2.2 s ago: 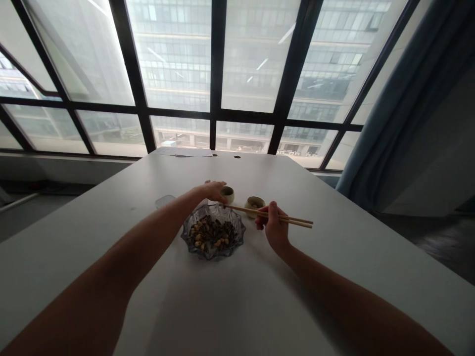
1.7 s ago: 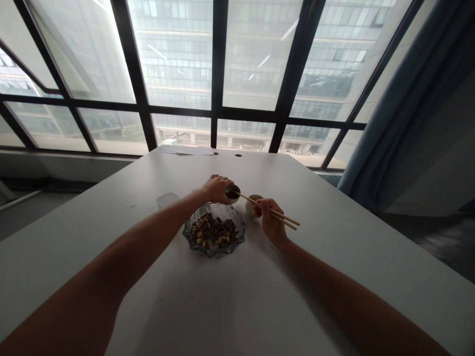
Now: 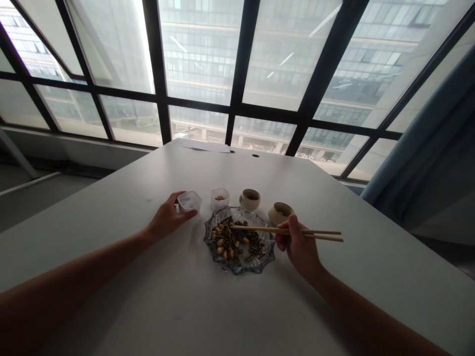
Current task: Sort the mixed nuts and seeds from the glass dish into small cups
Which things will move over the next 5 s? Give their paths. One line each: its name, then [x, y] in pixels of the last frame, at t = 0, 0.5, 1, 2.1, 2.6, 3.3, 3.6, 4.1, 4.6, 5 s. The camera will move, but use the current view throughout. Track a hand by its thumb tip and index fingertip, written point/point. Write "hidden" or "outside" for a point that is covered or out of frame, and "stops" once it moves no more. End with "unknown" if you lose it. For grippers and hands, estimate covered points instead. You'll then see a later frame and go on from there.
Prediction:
pair of wooden chopsticks: [286, 231] [282, 232] [282, 234] [283, 237] [296, 221] [292, 211] [282, 226] [280, 224] [289, 230] [291, 231]
left hand: [197, 210]/[186, 194] [198, 218]/[195, 197] [199, 218]/[195, 197] unknown
right hand: [292, 215]/[280, 229] [290, 214]/[281, 230] [291, 214]/[281, 231] [285, 217]/[279, 234] [307, 203]/[289, 216] [289, 190]/[278, 209] [269, 213]/[264, 224] [283, 206]/[276, 221] [293, 213]/[278, 226] [293, 215]/[278, 225]

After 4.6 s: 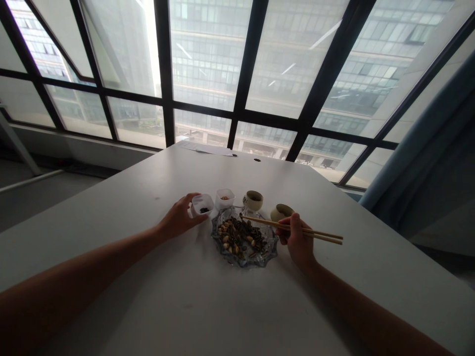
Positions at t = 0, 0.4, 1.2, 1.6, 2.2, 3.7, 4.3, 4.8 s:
pair of wooden chopsticks: [292, 228] [293, 229] [284, 269] [289, 248] [292, 236] [317, 218] [312, 222] [299, 227]
left hand: [207, 215]/[201, 197] [206, 215]/[201, 197] [205, 215]/[200, 196] [203, 215]/[202, 195] [204, 216]/[202, 196] [255, 207]/[261, 182] [258, 207]/[255, 183] [212, 198]/[207, 186]
right hand: [295, 213]/[281, 225] [296, 214]/[281, 225] [276, 270]/[261, 262] [287, 235]/[272, 242] [294, 222]/[278, 232] [322, 203]/[301, 212] [321, 204]/[295, 221] [299, 211]/[283, 226]

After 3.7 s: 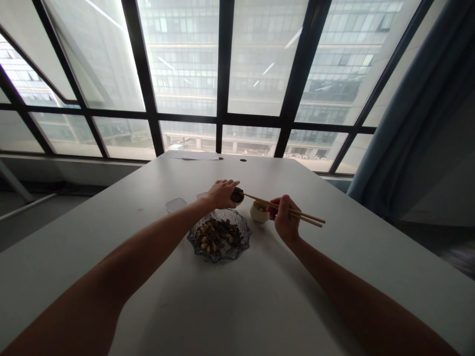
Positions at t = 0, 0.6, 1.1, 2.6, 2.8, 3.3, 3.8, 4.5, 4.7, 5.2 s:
pair of wooden chopsticks: [284, 209] [276, 213] [266, 219] [273, 212] [265, 208] [269, 212] [249, 225] [248, 225] [257, 220] [250, 221]
left hand: [235, 206]/[240, 182] [239, 206]/[235, 184] [190, 202]/[186, 192] [184, 214]/[176, 199] stops
right hand: [284, 194]/[272, 205] [279, 196]/[264, 214] [263, 205]/[255, 220] [276, 200]/[266, 208] [261, 200]/[259, 205] [255, 195]/[258, 217] [230, 220]/[237, 230] [227, 221]/[237, 236] [237, 211]/[243, 224] [234, 214]/[240, 230]

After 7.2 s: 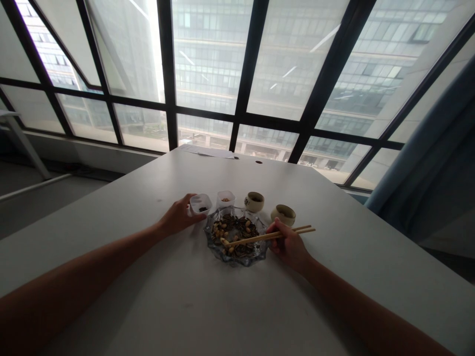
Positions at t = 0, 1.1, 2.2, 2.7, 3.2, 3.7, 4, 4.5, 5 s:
pair of wooden chopsticks: [270, 236] [275, 228] [273, 232] [273, 232] [273, 232] [273, 232] [273, 232] [281, 227] [284, 241]
right hand: [272, 216]/[269, 233] [281, 211]/[274, 225] [276, 214]/[272, 230] [276, 214]/[272, 231] [274, 215]/[271, 231] [275, 215]/[271, 231] [275, 215]/[272, 230] [286, 209]/[280, 225] [284, 229]/[271, 237]

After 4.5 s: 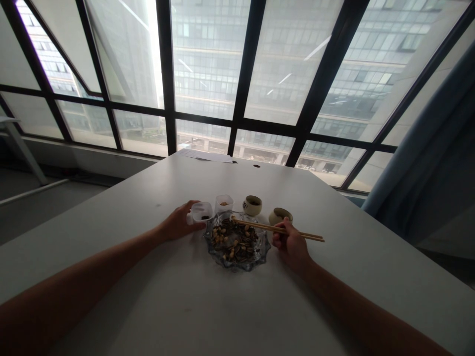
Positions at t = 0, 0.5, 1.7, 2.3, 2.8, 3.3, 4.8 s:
pair of wooden chopsticks: [278, 230] [282, 244] [269, 228] [271, 216] [275, 221] [278, 222] [298, 248]
right hand: [283, 212]/[278, 228] [281, 232]/[269, 240] [254, 222]/[259, 236] [269, 199]/[266, 217] [270, 210]/[264, 220] [264, 209]/[263, 224] [301, 233]/[289, 244]

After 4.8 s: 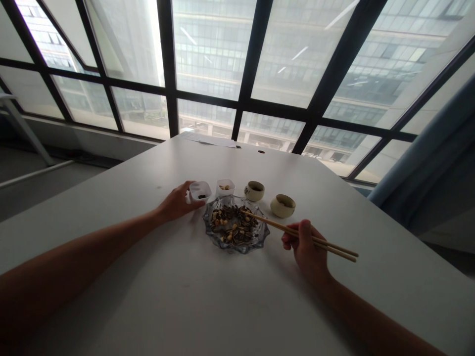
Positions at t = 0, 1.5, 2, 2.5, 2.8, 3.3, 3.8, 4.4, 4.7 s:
pair of wooden chopsticks: [298, 234] [294, 231] [300, 204] [300, 208] [294, 219] [297, 214] [296, 214] stops
right hand: [303, 220]/[289, 230] [303, 217]/[287, 228] [290, 196]/[287, 202] [281, 198]/[284, 216] [271, 212]/[280, 228] [277, 205]/[286, 225] [274, 206]/[281, 224] [276, 204]/[281, 222] [273, 207]/[278, 224]

